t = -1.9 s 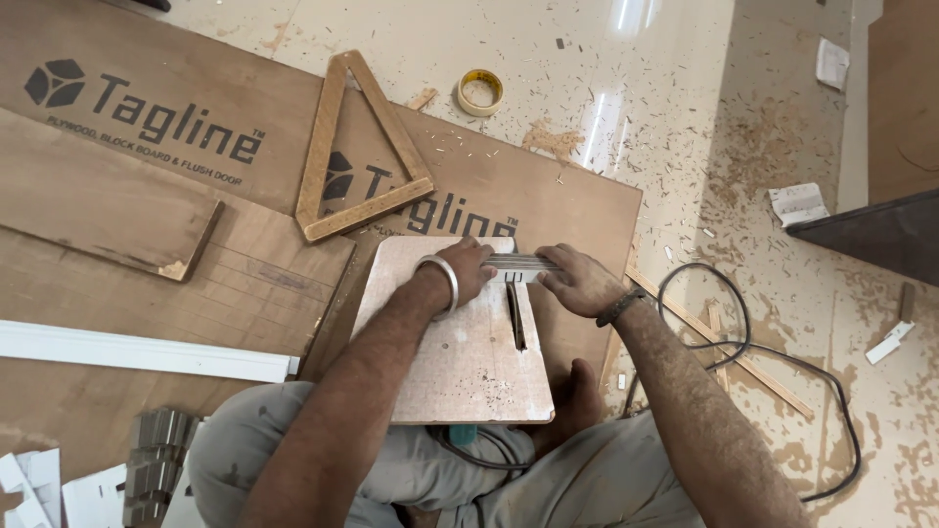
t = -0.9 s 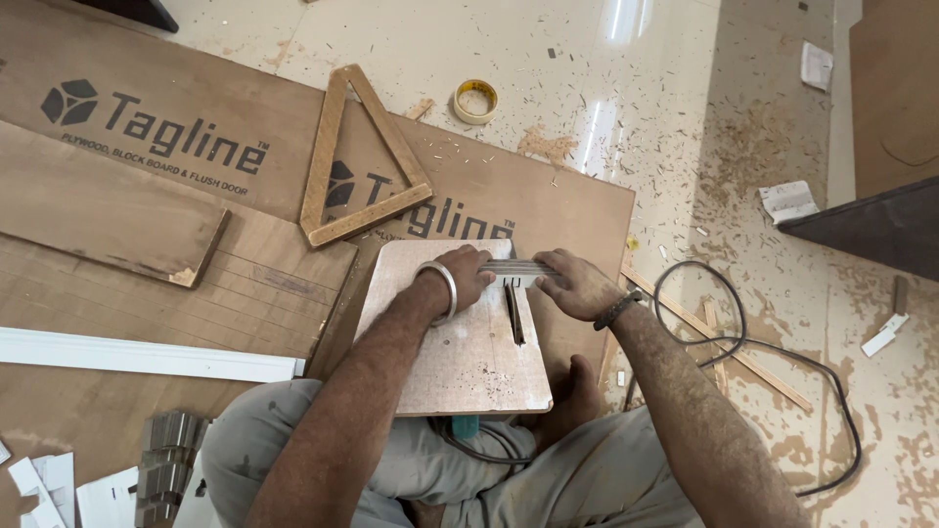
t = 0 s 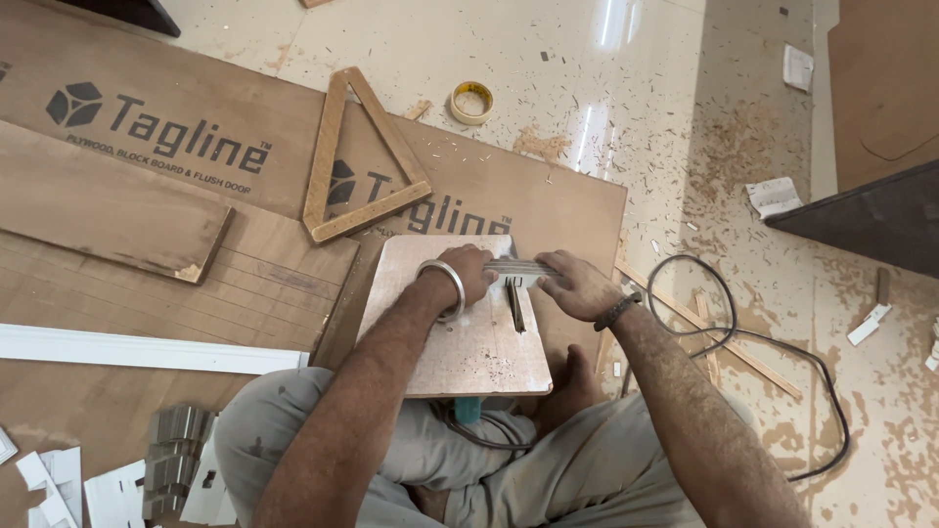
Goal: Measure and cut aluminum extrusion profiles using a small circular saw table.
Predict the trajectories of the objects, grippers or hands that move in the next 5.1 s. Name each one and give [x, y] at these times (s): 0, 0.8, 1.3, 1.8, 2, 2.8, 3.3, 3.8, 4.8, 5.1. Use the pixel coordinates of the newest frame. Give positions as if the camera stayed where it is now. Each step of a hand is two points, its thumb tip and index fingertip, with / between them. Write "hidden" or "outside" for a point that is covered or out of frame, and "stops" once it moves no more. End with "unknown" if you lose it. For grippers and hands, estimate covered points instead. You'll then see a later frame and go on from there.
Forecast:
stack of notched aluminum profiles: [518, 271] [520, 279] [521, 287] [523, 303] [525, 314] [542, 349] [512, 269] [512, 272] [516, 280] [518, 285]
left hand: [496, 275]/[490, 265] [497, 282]/[492, 272] [499, 290]/[495, 279] [499, 307]/[494, 302] [500, 320]/[496, 311] [512, 357]/[505, 321] [489, 271]/[484, 253] [489, 274]/[484, 259] [493, 283]/[488, 273] [494, 286]/[488, 277]
right hand: [543, 281]/[539, 260] [547, 290]/[544, 268] [550, 298]/[547, 275] [550, 314]/[549, 290] [555, 326]/[553, 298] [580, 371]/[578, 332] [540, 281]/[538, 257] [539, 283]/[535, 261] [541, 291]/[540, 270] [544, 295]/[542, 273]

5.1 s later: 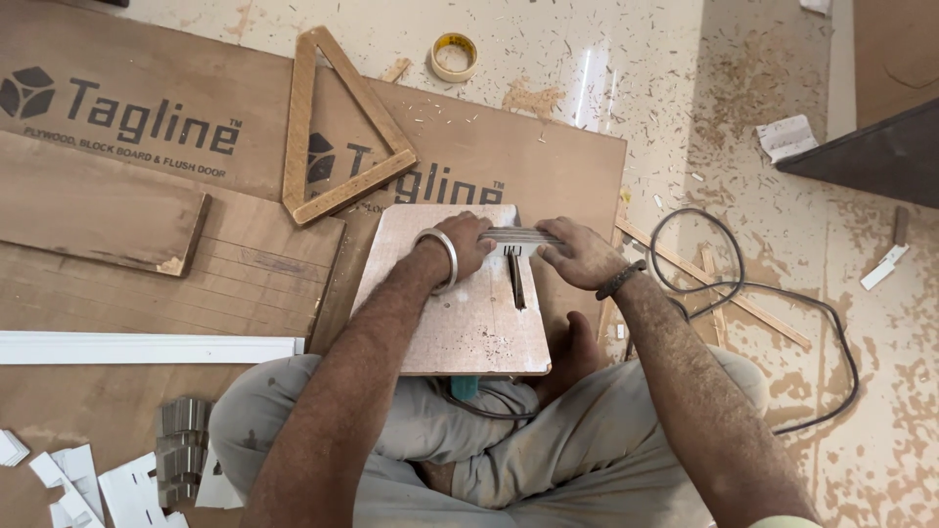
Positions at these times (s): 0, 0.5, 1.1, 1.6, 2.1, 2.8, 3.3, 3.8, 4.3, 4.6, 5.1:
stack of notched aluminum profiles: [516, 241] [517, 244] [520, 253] [525, 278] [530, 318] [521, 225] [522, 230] [524, 235] [525, 242] stops
left hand: [491, 243]/[485, 234] [494, 247]/[489, 243] [496, 255]/[495, 240] [500, 280]/[496, 271] [500, 326]/[491, 305] [500, 226]/[494, 210] [500, 230]/[494, 221] [501, 236]/[495, 228] [503, 241]/[496, 236] stops
right hand: [543, 249]/[541, 227] [544, 254]/[542, 232] [548, 264]/[547, 241] [552, 289]/[553, 263] [568, 334]/[564, 299] [551, 235]/[549, 212] [550, 239]/[548, 218] [551, 246]/[551, 224] [552, 253]/[552, 230] stops

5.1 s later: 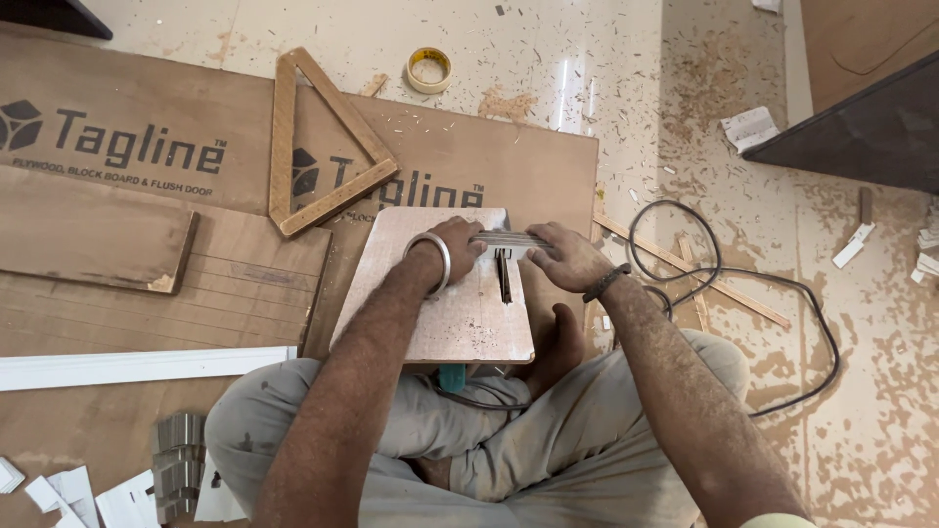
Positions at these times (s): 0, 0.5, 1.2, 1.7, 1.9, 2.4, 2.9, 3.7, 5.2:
stack of notched aluminum profiles: [505, 243] [505, 245] [506, 247] [507, 249] [507, 252] [510, 260] [513, 281] [510, 268] [506, 239]
left hand: [483, 245]/[478, 235] [481, 248]/[477, 234] [483, 247]/[479, 240] [484, 251]/[480, 242] [484, 254]/[482, 245] [486, 264]/[482, 255] [486, 284]/[479, 273] [484, 272]/[478, 259] [483, 240]/[478, 228]
right hand: [532, 253]/[531, 233] [531, 257]/[530, 235] [531, 255]/[530, 235] [534, 258]/[533, 237] [535, 261]/[535, 240] [539, 271]/[538, 248] [544, 290]/[542, 264] [538, 279]/[536, 254] [532, 247]/[531, 226]

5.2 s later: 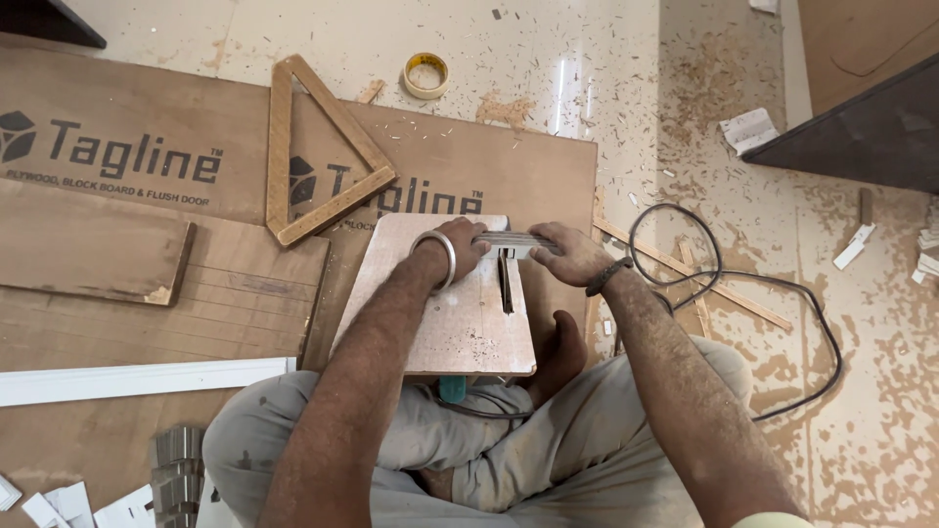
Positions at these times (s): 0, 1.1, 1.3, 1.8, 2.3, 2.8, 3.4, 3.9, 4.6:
stack of notched aluminum profiles: [509, 243] [514, 255] [516, 256] [514, 254] [515, 258] [518, 263] [520, 274] [518, 274] [513, 263]
left hand: [486, 244]/[482, 232] [491, 256]/[488, 247] [490, 256]/[486, 250] [490, 256]/[486, 252] [491, 260]/[489, 255] [493, 265]/[492, 251] [493, 278]/[492, 269] [493, 275]/[491, 267] [490, 261]/[489, 255]
right hand: [535, 251]/[534, 230] [538, 263]/[538, 242] [539, 265]/[539, 245] [540, 264]/[539, 244] [541, 269]/[542, 248] [544, 275]/[545, 253] [547, 285]/[548, 263] [544, 283]/[546, 260] [539, 273]/[540, 251]

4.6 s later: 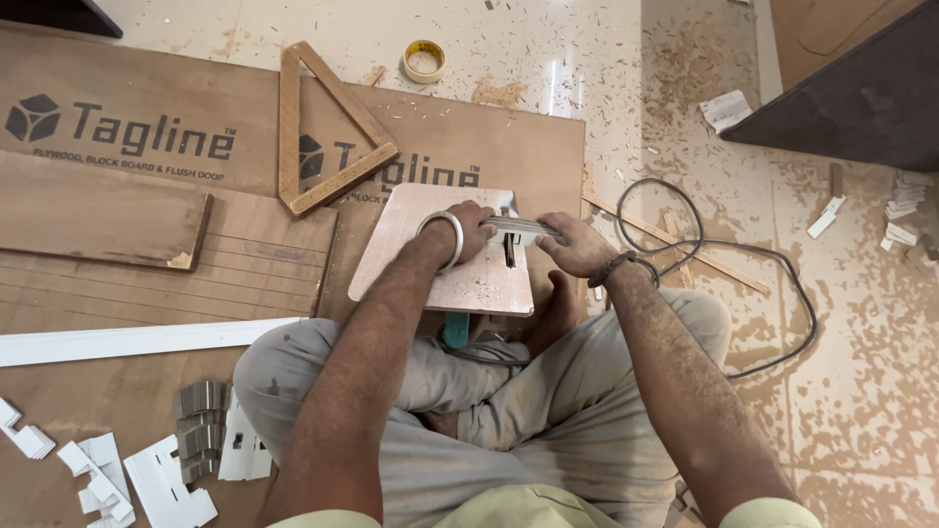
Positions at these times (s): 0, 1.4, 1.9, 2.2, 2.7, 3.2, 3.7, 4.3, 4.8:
stack of notched aluminum profiles: [515, 230] [513, 222] [511, 210] [511, 214] [511, 223] stops
right hand: [540, 239]/[540, 219] [535, 230]/[535, 211] [536, 220]/[534, 203] [533, 223]/[533, 206] [532, 232]/[532, 215] [531, 236]/[532, 218] stops

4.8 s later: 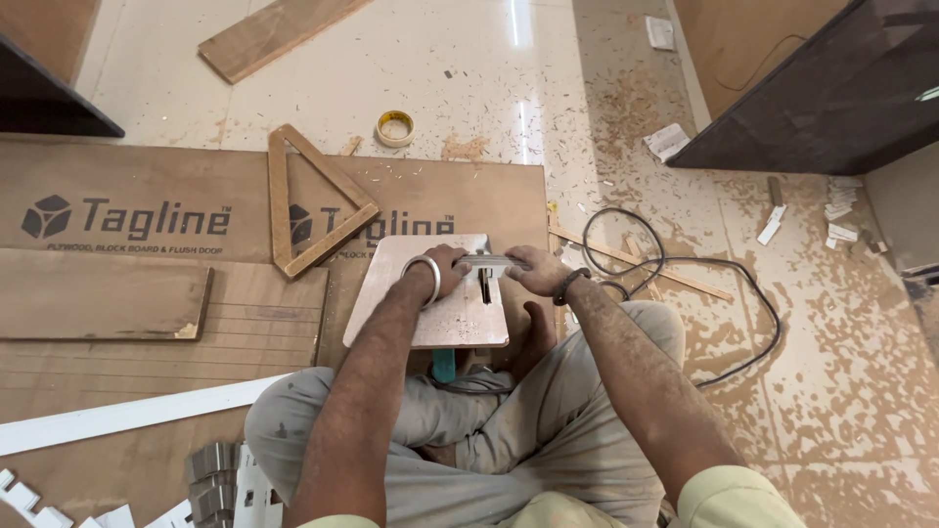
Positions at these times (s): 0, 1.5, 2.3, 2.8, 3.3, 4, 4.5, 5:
stack of notched aluminum profiles: [487, 264] [489, 276] [488, 273] [487, 274] [489, 274] [490, 278] stops
left hand: [469, 265]/[465, 253] [469, 277]/[464, 266] [470, 272]/[465, 263] [468, 274]/[464, 264] [469, 277]/[464, 265] [469, 280]/[466, 270] [473, 283]/[470, 274] [476, 282]/[474, 274]
right hand: [510, 271]/[507, 255] [511, 284]/[510, 266] [508, 278]/[508, 260] [509, 279]/[508, 262] [509, 281]/[508, 263] [510, 286]/[511, 269] stops

